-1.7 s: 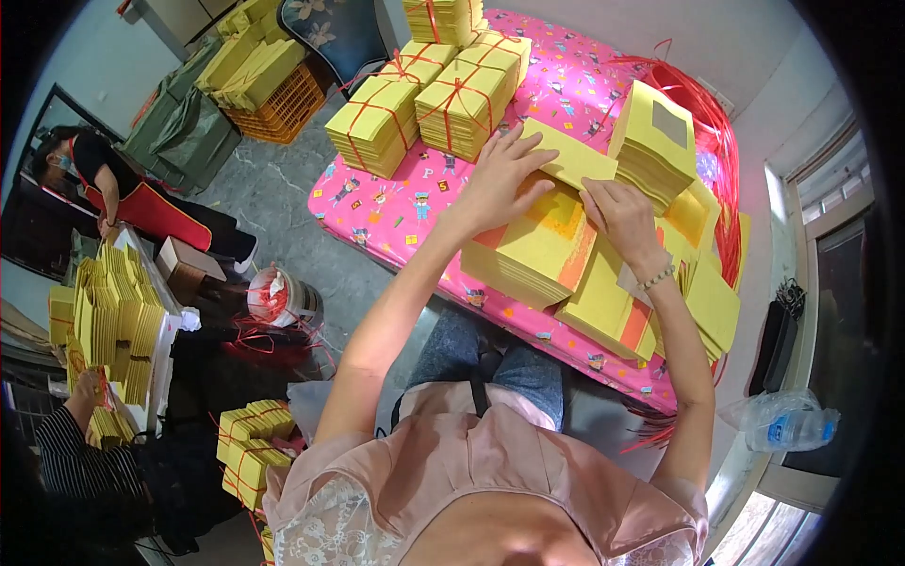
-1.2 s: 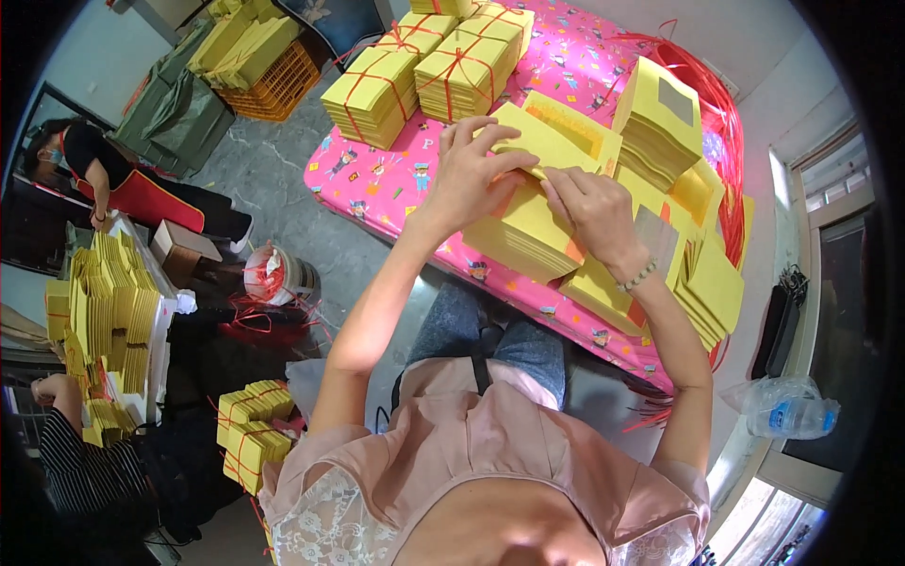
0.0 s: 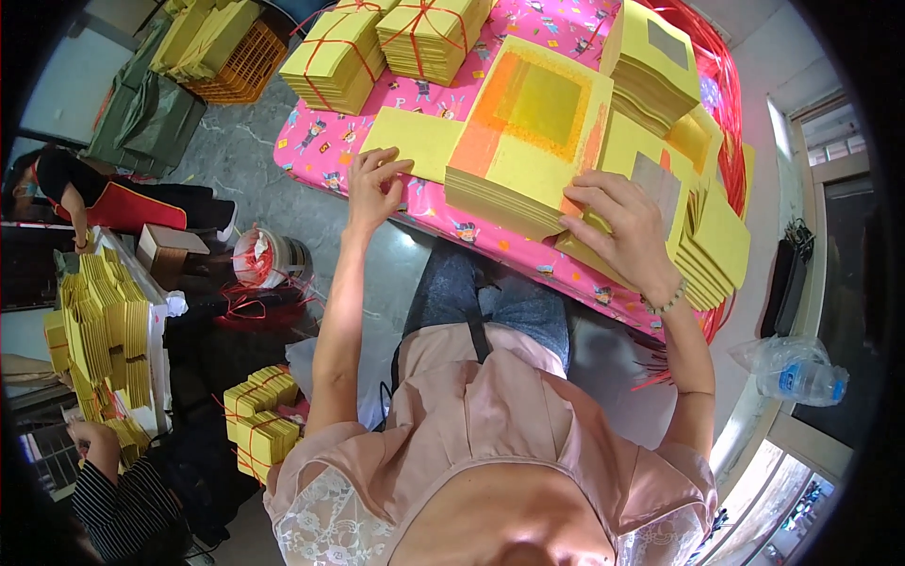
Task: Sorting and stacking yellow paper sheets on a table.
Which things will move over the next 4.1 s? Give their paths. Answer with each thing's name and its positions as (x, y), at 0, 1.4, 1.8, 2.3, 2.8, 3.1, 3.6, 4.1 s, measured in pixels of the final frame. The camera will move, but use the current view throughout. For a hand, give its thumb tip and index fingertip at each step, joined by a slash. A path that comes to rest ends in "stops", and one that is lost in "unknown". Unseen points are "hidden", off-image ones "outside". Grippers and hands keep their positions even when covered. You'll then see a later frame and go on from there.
bunch of yellow paper sheets with gold and orange print: (534, 125) (542, 109) (555, 74) (552, 83) (552, 85) (551, 84) (549, 84) (546, 77)
left hand: (391, 178)/(407, 160) (489, 158)/(481, 122) (565, 148)/(570, 89) (565, 142)/(567, 83) (566, 141)/(567, 84) (566, 145)/(566, 89) (566, 150)/(562, 92) (563, 146)/(557, 90)
right hand: (571, 219)/(579, 195) (606, 142)/(605, 144) (602, 69)/(607, 88) (570, 47)/(576, 57) (558, 55)/(556, 57) (558, 56)/(556, 57) (557, 58)/(556, 57) (581, 143)/(574, 101)

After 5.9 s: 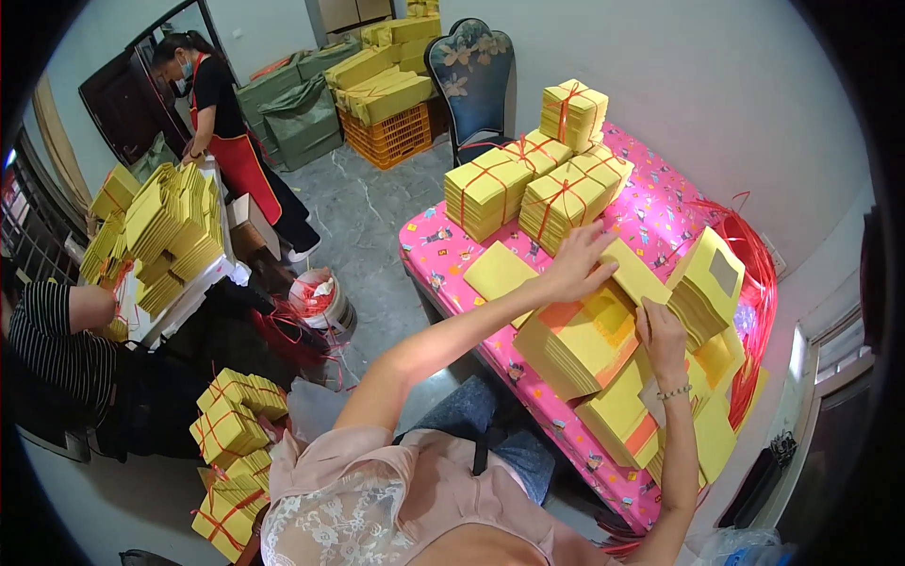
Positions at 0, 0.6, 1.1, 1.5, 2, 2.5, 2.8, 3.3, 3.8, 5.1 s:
bunch of yellow paper sheets with gold and orange print: (632, 275) (575, 278) (514, 272) (511, 281) (506, 281) (508, 285) (507, 283) (502, 272) stops
bunch of yellow paper sheets with gold and orange print: (587, 328) (587, 328) (587, 328) (587, 328) (587, 328) (587, 328) (587, 328) (604, 300) (606, 300) (623, 282)
left hand: (615, 270)/(615, 237) (552, 260)/(533, 226) (487, 261)/(483, 247) (486, 272)/(481, 255) (483, 270)/(480, 255) (481, 275)/(472, 255) (481, 269)/(473, 248) (546, 328)/(557, 298) (544, 325)/(555, 302) (597, 314)/(620, 282)
right hand: (639, 314)/(645, 301) (573, 326)/(581, 310) (602, 334)/(604, 323) (604, 334)/(606, 324) (605, 335)/(605, 323) (603, 343)/(606, 330) (589, 373)/(602, 356) (598, 361)/(599, 358) (601, 358)/(600, 356) (657, 274)/(663, 300)

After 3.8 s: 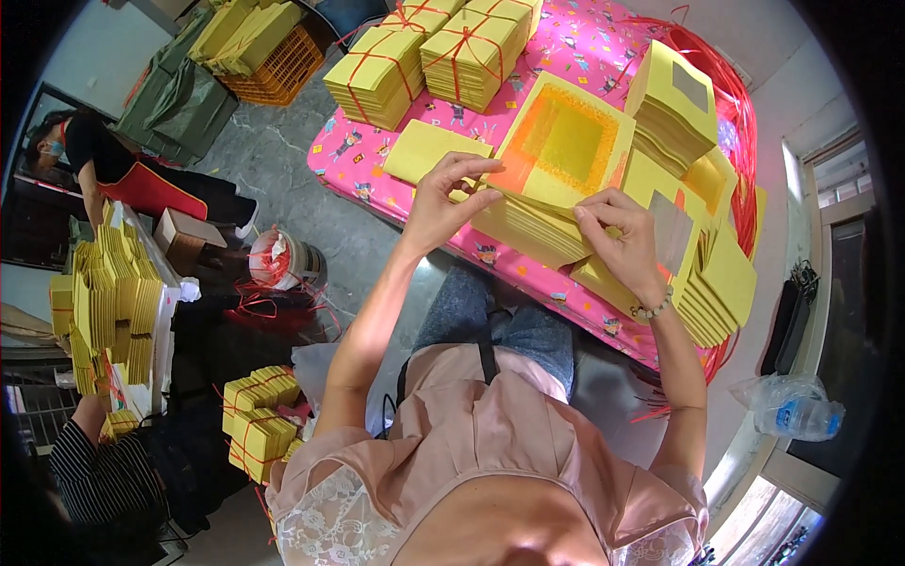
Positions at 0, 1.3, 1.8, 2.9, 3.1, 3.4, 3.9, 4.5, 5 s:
bunch of yellow paper sheets with gold and orange print: (561, 144) (586, 114) (584, 113) (585, 115) (584, 111) (594, 111) (588, 107) (576, 114) (578, 110)
left hand: (497, 197)/(500, 167) (555, 165)/(571, 120) (580, 170)/(589, 122) (586, 190)/(594, 135) (581, 190)/(587, 136) (581, 193)/(585, 138) (579, 195)/(581, 140) (562, 167)/(563, 122) (554, 142)/(558, 115)
right hand: (579, 216)/(577, 213) (614, 100)/(631, 129) (609, 90)/(614, 101) (586, 94)/(586, 96) (598, 105)/(593, 89) (587, 186)/(597, 141) (574, 207)/(593, 148) unknown

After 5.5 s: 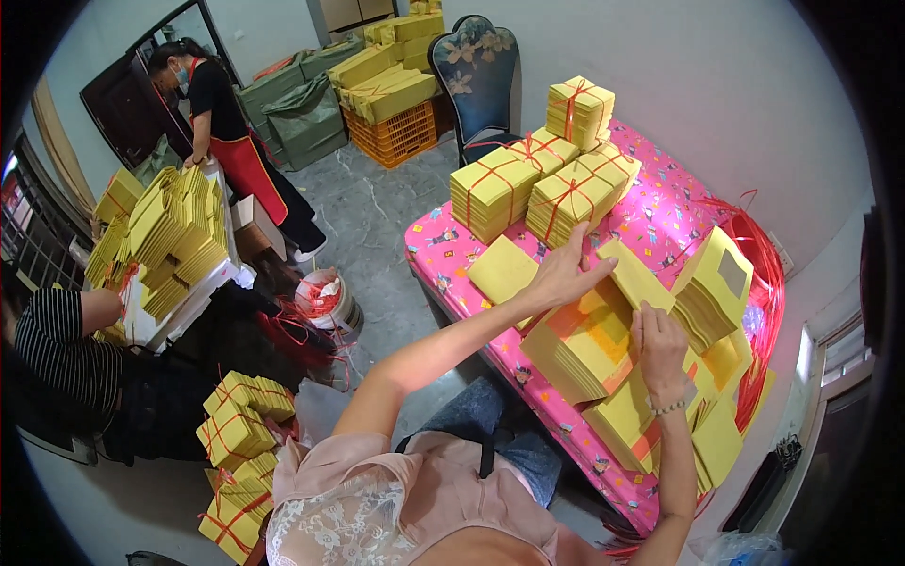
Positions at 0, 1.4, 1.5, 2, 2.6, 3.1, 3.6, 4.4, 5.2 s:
bunch of yellow paper sheets with gold and orange print: (633, 276) (513, 278) (511, 279) (517, 279) (513, 267) stops
bunch of yellow paper sheets with gold and orange print: (588, 331) (588, 331) (588, 331) (588, 331) (610, 306) (614, 301) (616, 306) (615, 307) (623, 298)
left hand: (612, 268)/(583, 228) (484, 271)/(475, 255) (483, 271)/(474, 255) (486, 270)/(474, 253) (554, 351)/(572, 319) (549, 342)/(568, 319) (556, 334)/(569, 315) (556, 335)/(566, 316) (590, 298)/(602, 270)

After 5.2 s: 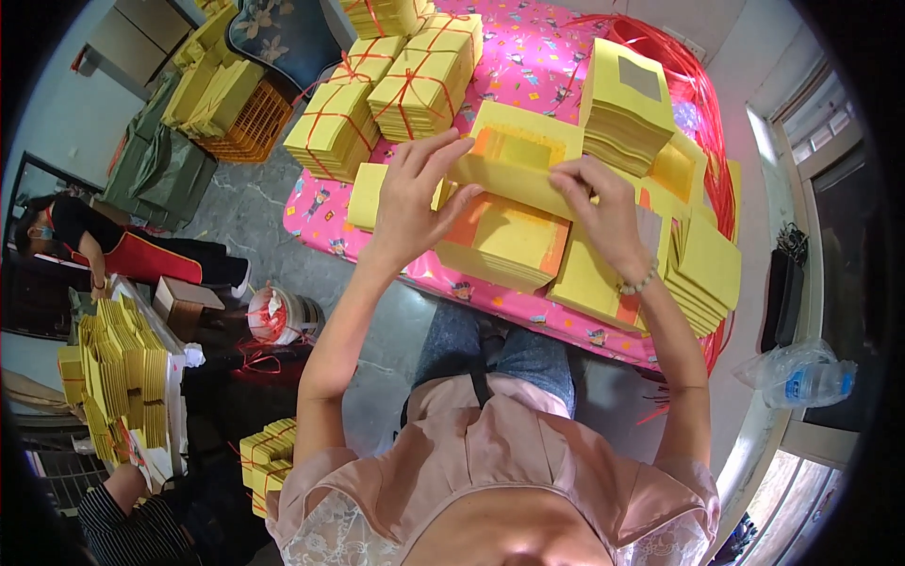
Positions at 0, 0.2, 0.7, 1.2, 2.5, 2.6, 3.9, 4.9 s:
bunch of yellow paper sheets with gold and orange print: (519, 163) (530, 136) (527, 139) (528, 142) (532, 137) (532, 137) (521, 129) (403, 198)
left hand: (476, 185)/(470, 148) (508, 189)/(518, 144) (532, 197)/(533, 144) (535, 205)/(534, 148) (527, 219)/(524, 160) (531, 221)/(528, 161) (471, 143)/(446, 124) (382, 207)/(362, 197)
right hand: (555, 183)/(559, 174) (562, 120)/(567, 120) (551, 111)/(557, 114) (532, 116)/(533, 117) (533, 218)/(537, 167) (537, 218)/(540, 167) (544, 171)/(546, 158) (531, 209)/(529, 195)

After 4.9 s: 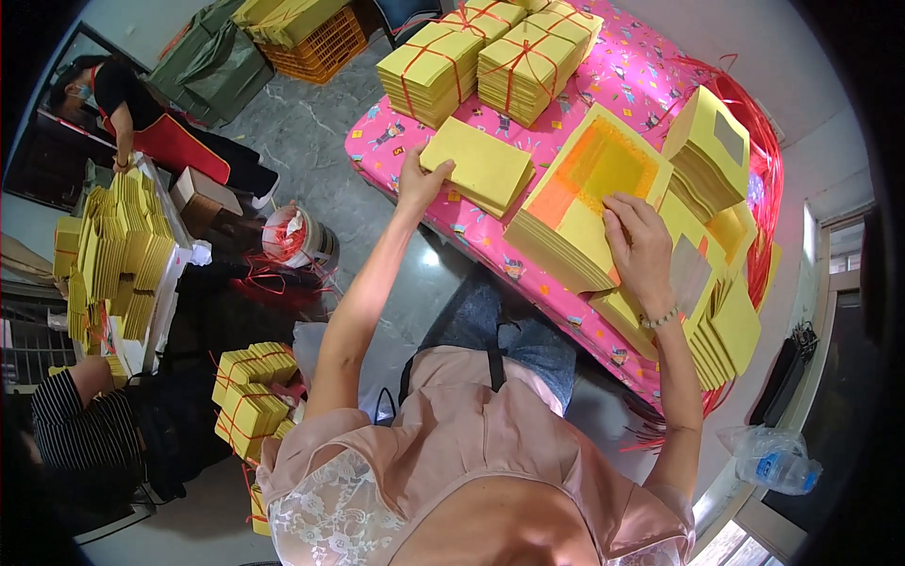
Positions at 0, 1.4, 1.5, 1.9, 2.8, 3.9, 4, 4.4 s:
bunch of yellow paper sheets with gold and orange print: (597, 181) (617, 186) stops
left hand: (453, 161)/(433, 146) (535, 236)/(554, 196) (535, 237)/(555, 198) (538, 224)/(554, 199) (542, 223)/(551, 199) (544, 232)/(554, 199) (549, 230)/(558, 199) (558, 225)/(551, 200)
right hand: (609, 216)/(611, 202) (607, 260)/(610, 254) (608, 258)/(610, 254) (611, 253)/(612, 249) (605, 267)/(612, 256) (613, 258)/(614, 253) (614, 258)/(616, 252) (599, 267)/(614, 246)

